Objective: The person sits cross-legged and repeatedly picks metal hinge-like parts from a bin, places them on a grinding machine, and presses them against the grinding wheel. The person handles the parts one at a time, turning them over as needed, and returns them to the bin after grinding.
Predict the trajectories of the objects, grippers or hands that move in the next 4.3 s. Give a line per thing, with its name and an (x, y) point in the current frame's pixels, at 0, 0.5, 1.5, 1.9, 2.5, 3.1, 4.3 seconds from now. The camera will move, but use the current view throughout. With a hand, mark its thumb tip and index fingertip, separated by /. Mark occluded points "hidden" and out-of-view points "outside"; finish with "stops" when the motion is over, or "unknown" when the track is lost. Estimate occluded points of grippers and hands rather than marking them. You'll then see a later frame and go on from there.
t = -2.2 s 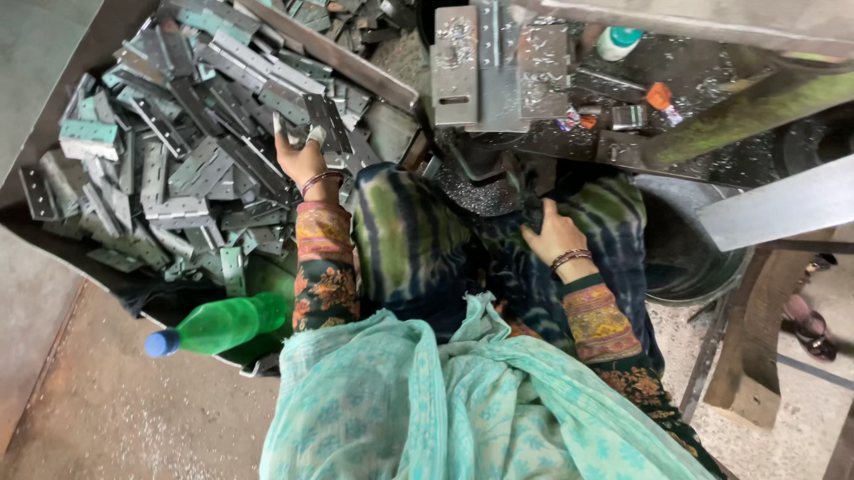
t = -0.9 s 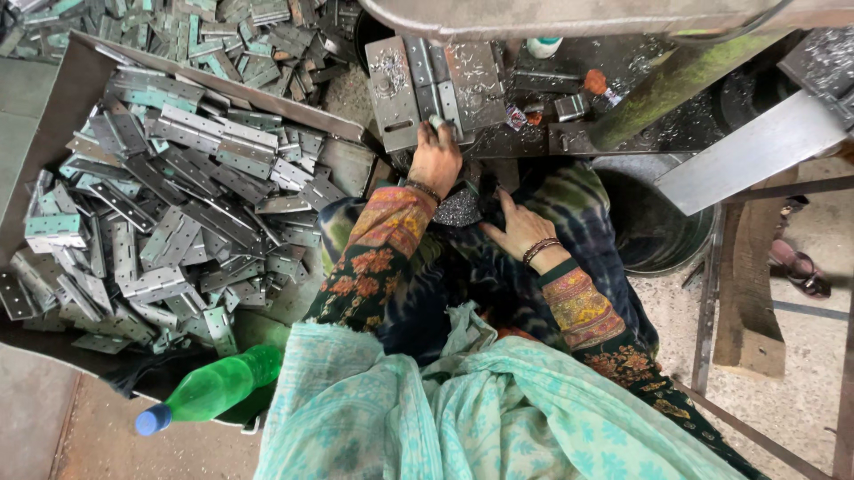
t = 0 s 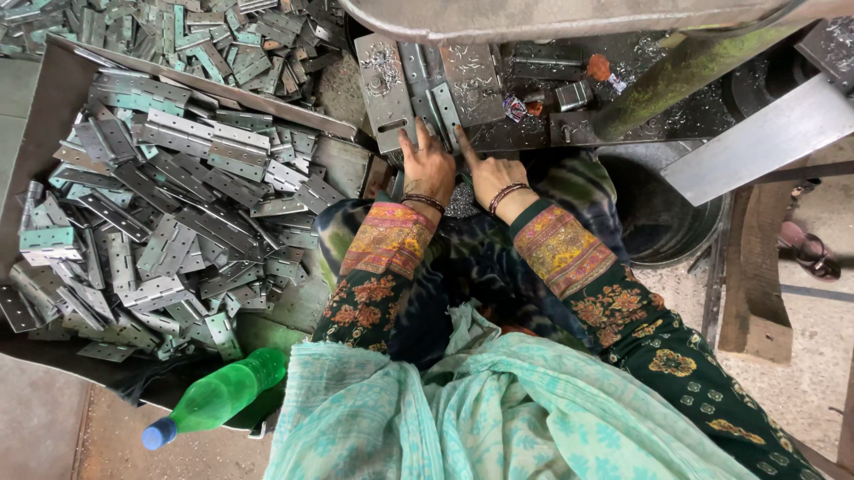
steel hinge: (438, 113) (436, 108) (433, 102) (435, 94) (428, 89) (432, 79) (426, 72)
left hand: (440, 173)/(433, 161) (442, 163)/(438, 135) (440, 150)/(434, 142) (437, 136)/(428, 130) (441, 129)/(429, 126) (429, 123)/(426, 119) (431, 121)/(425, 114)
right hand: (486, 174)/(460, 123) (485, 169)/(458, 119) (487, 175)/(459, 121) (494, 233)/(504, 191) (496, 230)/(504, 187) (497, 233)/(511, 197) (493, 231)/(507, 195)

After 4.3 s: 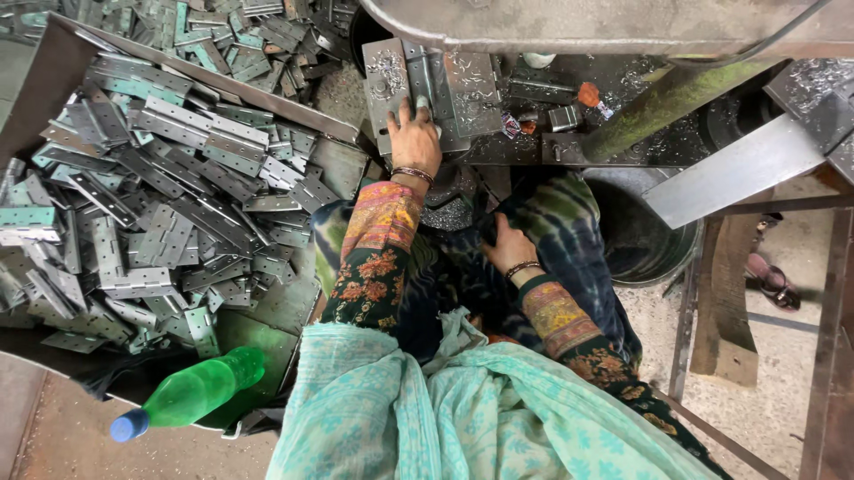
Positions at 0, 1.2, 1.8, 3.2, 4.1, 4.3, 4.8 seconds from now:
steel hinge: (430, 87) (426, 81) stops
left hand: (431, 134)/(424, 126) (424, 115)/(418, 107) (429, 116)/(423, 110) (428, 118)/(424, 108) (420, 99)/(417, 83) (419, 100)/(416, 88) (420, 119)/(418, 105)

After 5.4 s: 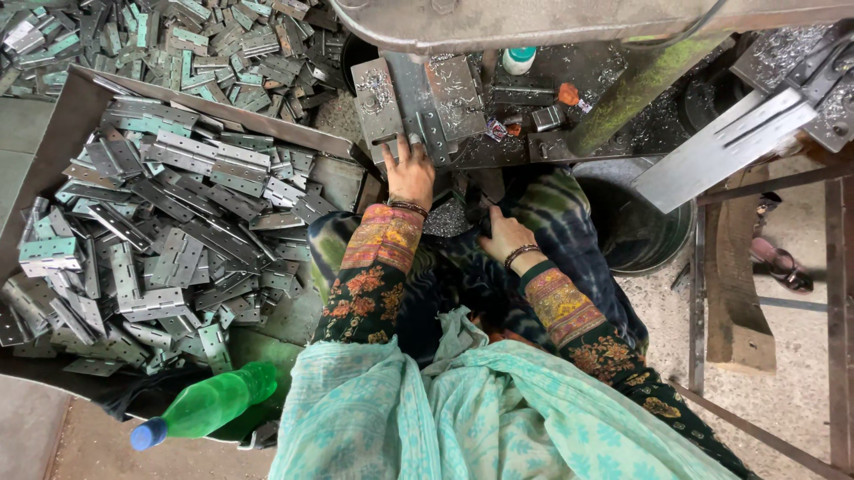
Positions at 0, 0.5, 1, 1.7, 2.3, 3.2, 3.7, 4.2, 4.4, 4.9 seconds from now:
steel hinge: (427, 136) (431, 142) (451, 125) (424, 135) (418, 110) (416, 105) (420, 99) (413, 100) (414, 94) (408, 84)
black machine lever handle: (482, 220) hidden hidden hidden (486, 228) (483, 226) (489, 234) (486, 236) (488, 236) (486, 227)
left hand: (428, 165)/(422, 150) (417, 156)/(415, 143) (411, 133)/(396, 111) (439, 154)/(418, 132) (423, 145)/(415, 133) (424, 143)/(414, 132) (418, 134)/(413, 119) stops
right hand: (482, 240)/(495, 208) (480, 195)/(495, 161) (473, 139)/(473, 126) (447, 196)/(442, 171) (484, 244)/(492, 208) (480, 239)/(491, 205) (486, 247)/(498, 216) (486, 252)/(498, 217) (483, 248)/(498, 221) (485, 244)/(499, 210)

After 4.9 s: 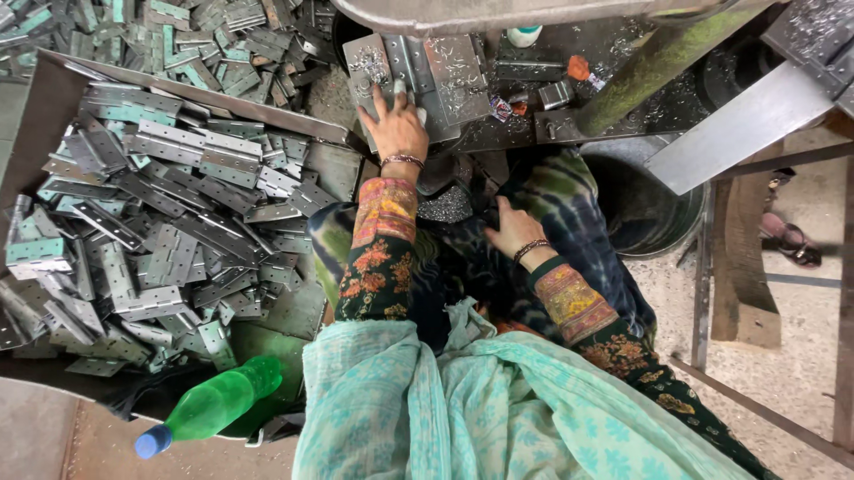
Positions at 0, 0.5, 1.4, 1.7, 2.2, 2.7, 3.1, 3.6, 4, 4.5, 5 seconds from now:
steel hinge: hidden hidden hidden hidden hidden hidden hidden (312, 208) (289, 196) (420, 122) (419, 108)
left hand: (416, 118)/(408, 105) (408, 107)/(406, 97) (406, 88)/(403, 76) (408, 87)/(404, 79) (407, 92)/(405, 82) (405, 103)/(400, 85) (305, 195)/(291, 182) (330, 227)/(306, 217) (313, 207)/(281, 208) (430, 148)/(421, 130) (440, 148)/(431, 136)

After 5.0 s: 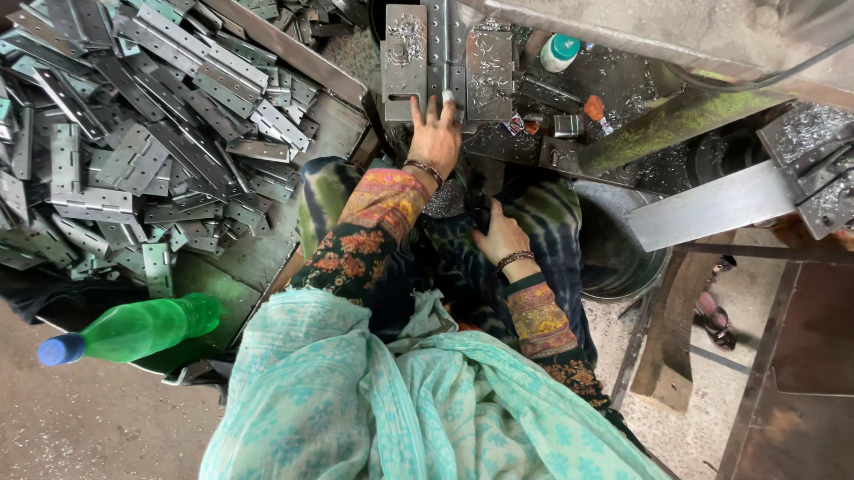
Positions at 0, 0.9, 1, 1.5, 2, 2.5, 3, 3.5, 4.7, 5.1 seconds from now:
steel hinge: (447, 32) (450, 20) (452, 10) hidden hidden hidden hidden hidden hidden hidden
steel hinge: (447, 91) (451, 73) (453, 57) (455, 55) (448, 51) (448, 48) (448, 42) (446, 36) (450, 102) (468, 117)
black machine lever handle: (479, 216) (480, 231) (485, 227) (482, 225) (483, 230) (484, 225) (483, 229) (478, 233) (485, 216) (484, 211)
left hand: (455, 136)/(449, 122) (455, 123)/(459, 103) (449, 120)/(451, 99) (445, 104)/(444, 89) (441, 89)/(439, 83) (441, 106)/(442, 84) (444, 101)/(444, 92) (444, 96)/(444, 81) (446, 139)/(443, 128) (439, 123)/(446, 107)
right hand: (473, 233)/(495, 198) (466, 241)/(496, 211) (477, 242)/(498, 210) (471, 237)/(493, 212) (473, 241)/(494, 211) (477, 238)/(494, 208) (471, 238)/(492, 211) (466, 241)/(491, 213) (476, 232)/(502, 197) (496, 172)/(513, 148)

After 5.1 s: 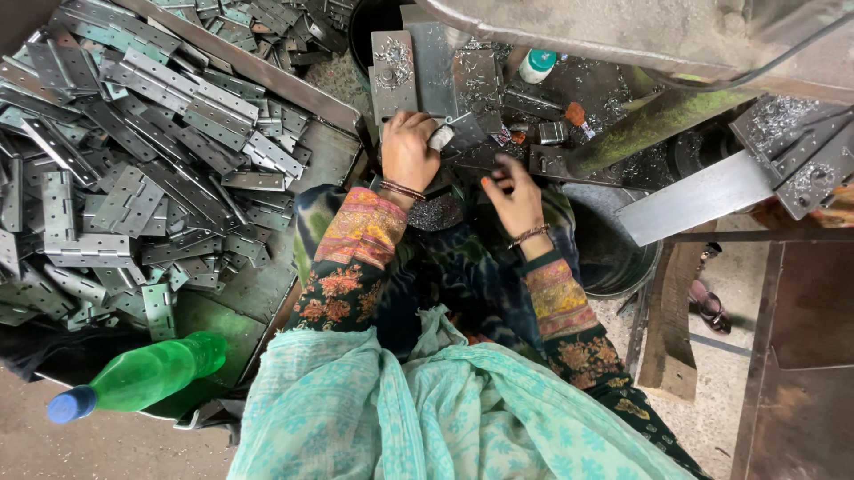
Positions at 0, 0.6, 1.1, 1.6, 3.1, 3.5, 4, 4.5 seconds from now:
steel hinge: (456, 133) (445, 127) (437, 107) (433, 97) (433, 65) (428, 58) (419, 63) (419, 63)
black machine lever handle: (478, 222) (477, 215) (476, 209) (477, 235) (479, 239) (474, 243) (478, 229) (479, 227)
left hand: (429, 141)/(434, 125) (425, 129)/(424, 102) (443, 133)/(432, 132) (434, 134)/(429, 119) (437, 121)/(429, 108) (434, 108)/(428, 96) (387, 114)/(375, 90) (273, 178)/(272, 176)
right hand: (487, 183)/(501, 158) (463, 166)/(456, 142) (472, 220)/(481, 186) (470, 246)/(489, 216) (472, 253)/(490, 220) (464, 253)/(485, 223) (471, 243)/(489, 210) (469, 242)/(488, 206)

